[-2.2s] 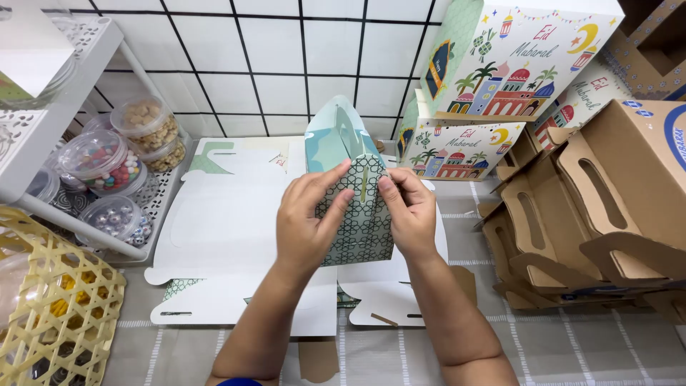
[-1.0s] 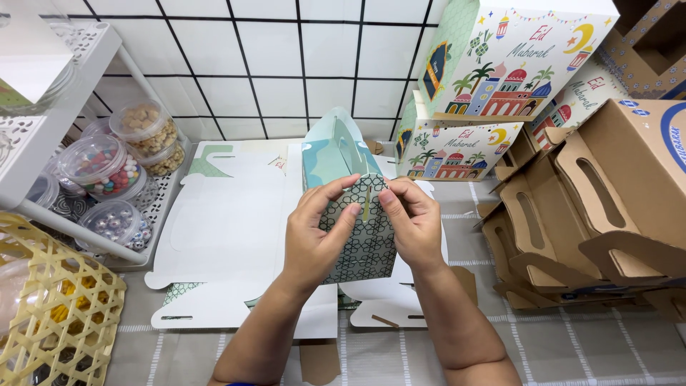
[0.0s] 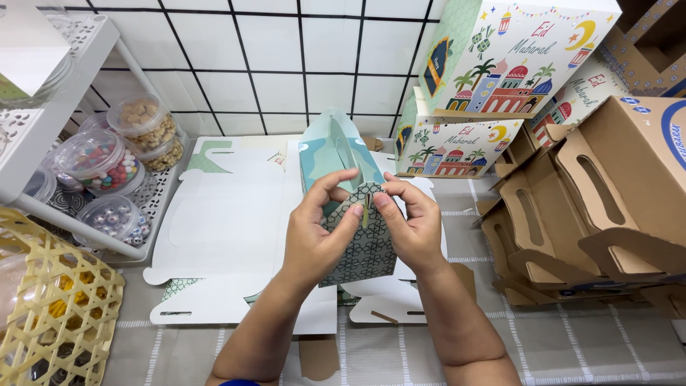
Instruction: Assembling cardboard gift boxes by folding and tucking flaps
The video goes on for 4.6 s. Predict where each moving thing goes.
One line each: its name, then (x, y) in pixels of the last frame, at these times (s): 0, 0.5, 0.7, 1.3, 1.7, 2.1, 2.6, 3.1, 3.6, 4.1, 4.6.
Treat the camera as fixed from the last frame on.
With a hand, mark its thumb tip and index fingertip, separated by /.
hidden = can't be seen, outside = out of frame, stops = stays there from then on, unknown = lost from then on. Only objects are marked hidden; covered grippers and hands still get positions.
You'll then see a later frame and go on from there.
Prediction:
teal Eid Mubarak gift box: (345, 199) (339, 221) (329, 238) (298, 213) (306, 209) (306, 210) (307, 209) (306, 209) (306, 208) (304, 207) (305, 201)
left hand: (355, 207)/(350, 174) (346, 195)/(354, 182) (346, 199)/(345, 175) (342, 181)/(342, 178) (317, 179)/(315, 174) (318, 176)/(318, 171) (318, 174)/(326, 164) (311, 175)/(325, 166) (309, 179)/(323, 172) (309, 174)/(321, 170) (309, 162)/(321, 159)
right hand: (382, 195)/(375, 197) (394, 201)/(381, 209) (409, 200)/(396, 209) (382, 174)/(370, 155) (374, 181)/(381, 180) (376, 176)/(382, 173) (374, 180)/(372, 159) (371, 182)/(375, 151) (392, 180)/(392, 149) (379, 184)/(380, 151) (379, 199)/(383, 183)

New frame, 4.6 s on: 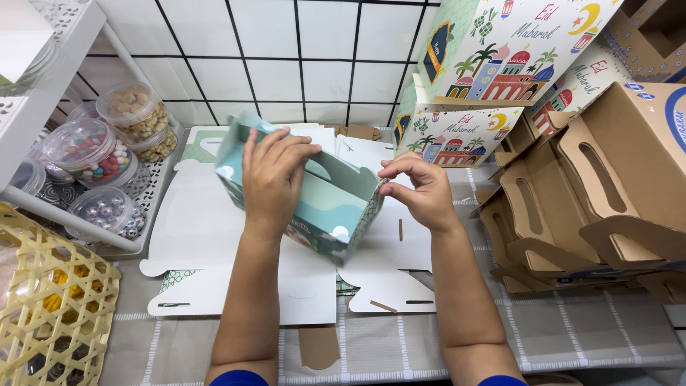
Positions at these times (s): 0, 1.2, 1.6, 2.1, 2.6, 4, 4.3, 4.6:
teal Eid Mubarak gift box: (302, 193) (333, 189) (334, 190) (333, 190) (334, 191) (328, 198) stops
left hand: (306, 152)/(318, 149) (350, 200)/(351, 198) (348, 196)/(348, 197) (345, 196)/(343, 196) (347, 196)/(345, 197) (348, 196)/(357, 175) (343, 193)/(356, 189) (339, 191)/(349, 193)
right hand: (377, 189)/(381, 173) (376, 199)/(383, 170) (375, 194)/(378, 178) (369, 198)/(372, 175) (371, 197)/(373, 177) (368, 214)/(369, 208) (367, 214)/(366, 209) (372, 211)/(370, 206)

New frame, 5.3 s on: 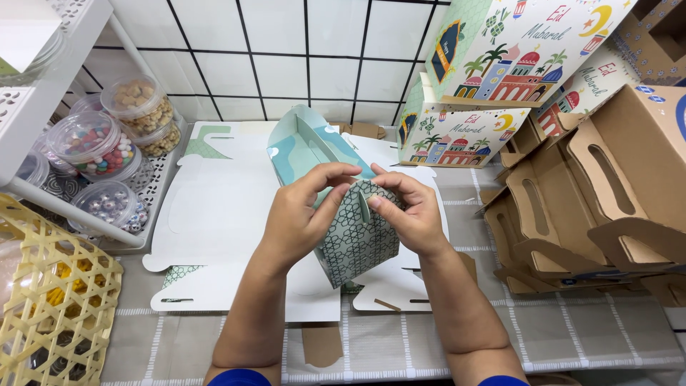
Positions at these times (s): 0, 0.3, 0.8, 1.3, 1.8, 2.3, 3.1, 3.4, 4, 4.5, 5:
teal Eid Mubarak gift box: (333, 193) (334, 193) (334, 196) (334, 193) (333, 185) (338, 218) (332, 185) (340, 183) (344, 183) (329, 142) (328, 143)
left hand: (349, 183)/(358, 171) (350, 187)/(355, 174) (356, 196)/(361, 165) (356, 189)/(360, 161) (354, 185)/(353, 151) (344, 183)/(349, 139) (324, 154)/(336, 134) (281, 148)/(268, 114) (290, 161)/(259, 135) (283, 162)/(256, 124) (289, 186)/(277, 192)
right hand: (372, 199)/(371, 187) (369, 199)/(379, 170) (367, 201)/(368, 188) (367, 194)/(370, 175) (365, 201)/(369, 209) (423, 179)/(421, 180) (414, 145)/(411, 146) (415, 143)/(413, 146) (432, 139)/(415, 143) (407, 149)/(449, 114) (384, 177)/(397, 161)

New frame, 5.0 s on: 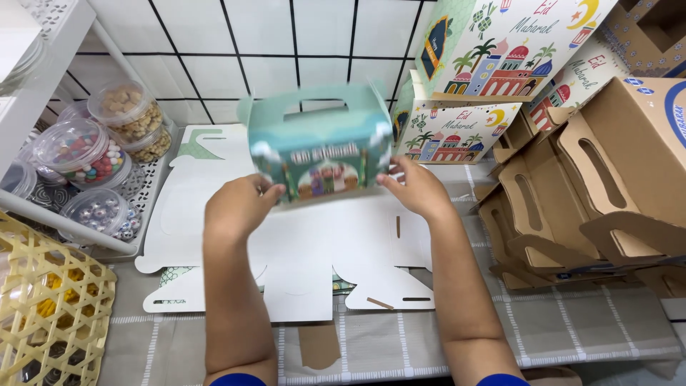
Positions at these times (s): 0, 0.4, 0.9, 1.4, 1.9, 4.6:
teal Eid Mubarak gift box: (319, 145) (321, 164) (341, 118) (401, 103) (394, 113) outside
left hand: (281, 189)/(270, 196) (285, 186)/(245, 144) (304, 165)/(236, 111) (331, 206)/(263, 124) (327, 223)/(251, 115) (317, 151)/(297, 118)
right hand: (377, 177)/(390, 160) (372, 195)/(393, 164) (386, 164)/(408, 140) (477, 155)/(505, 118) (465, 168)/(524, 125) unknown

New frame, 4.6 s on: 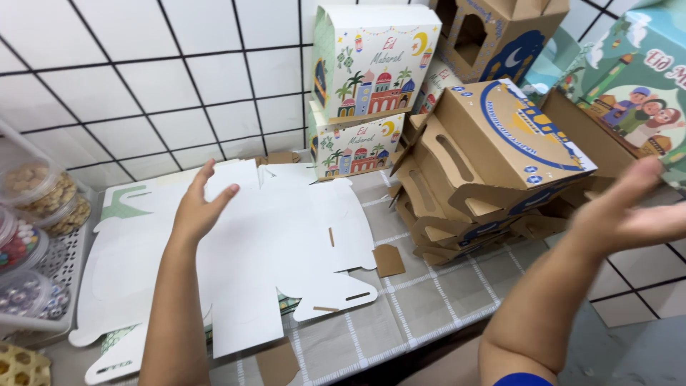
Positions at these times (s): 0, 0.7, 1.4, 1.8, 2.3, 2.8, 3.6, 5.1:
flat white die-cut box sheet: (238, 252) (238, 252) (238, 252) (238, 252) (226, 242) (229, 243) (224, 243) (220, 240)
left hand: (234, 188)/(211, 162) (238, 227)/(201, 208) (176, 227)/(172, 218) (180, 226)/(183, 222) (237, 240)/(222, 225) (202, 243)/(170, 236) (270, 277)/(234, 234) (263, 291)/(245, 245)

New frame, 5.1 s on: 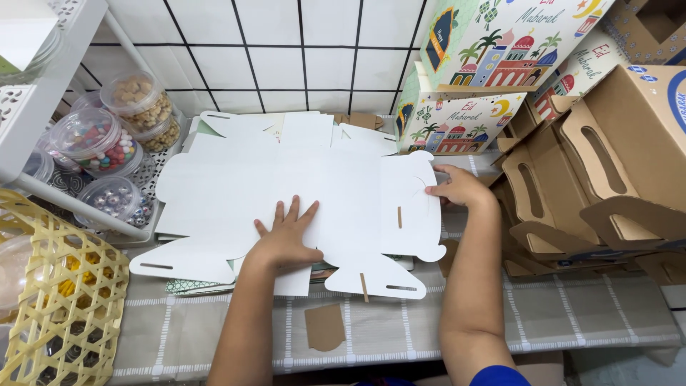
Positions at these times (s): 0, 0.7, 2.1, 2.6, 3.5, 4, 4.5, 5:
flat white die-cut box sheet: (300, 198) (292, 198) (293, 199) (293, 200) (288, 207) (291, 197) (292, 179) (299, 205)
left hand: (325, 259)/(313, 207) (323, 255)/(307, 204) (311, 234)/(282, 192) (310, 234)/(281, 192) (295, 229)/(258, 200) (302, 217)/(263, 187) (279, 189)/(230, 165) (307, 232)/(278, 194)
right hand: (428, 190)/(437, 169) (413, 176)/(431, 150) (414, 188)/(427, 178) (411, 173)/(426, 143) (397, 179)/(398, 161) (427, 160)/(424, 136) (459, 159)/(459, 124) (412, 179)/(423, 151)

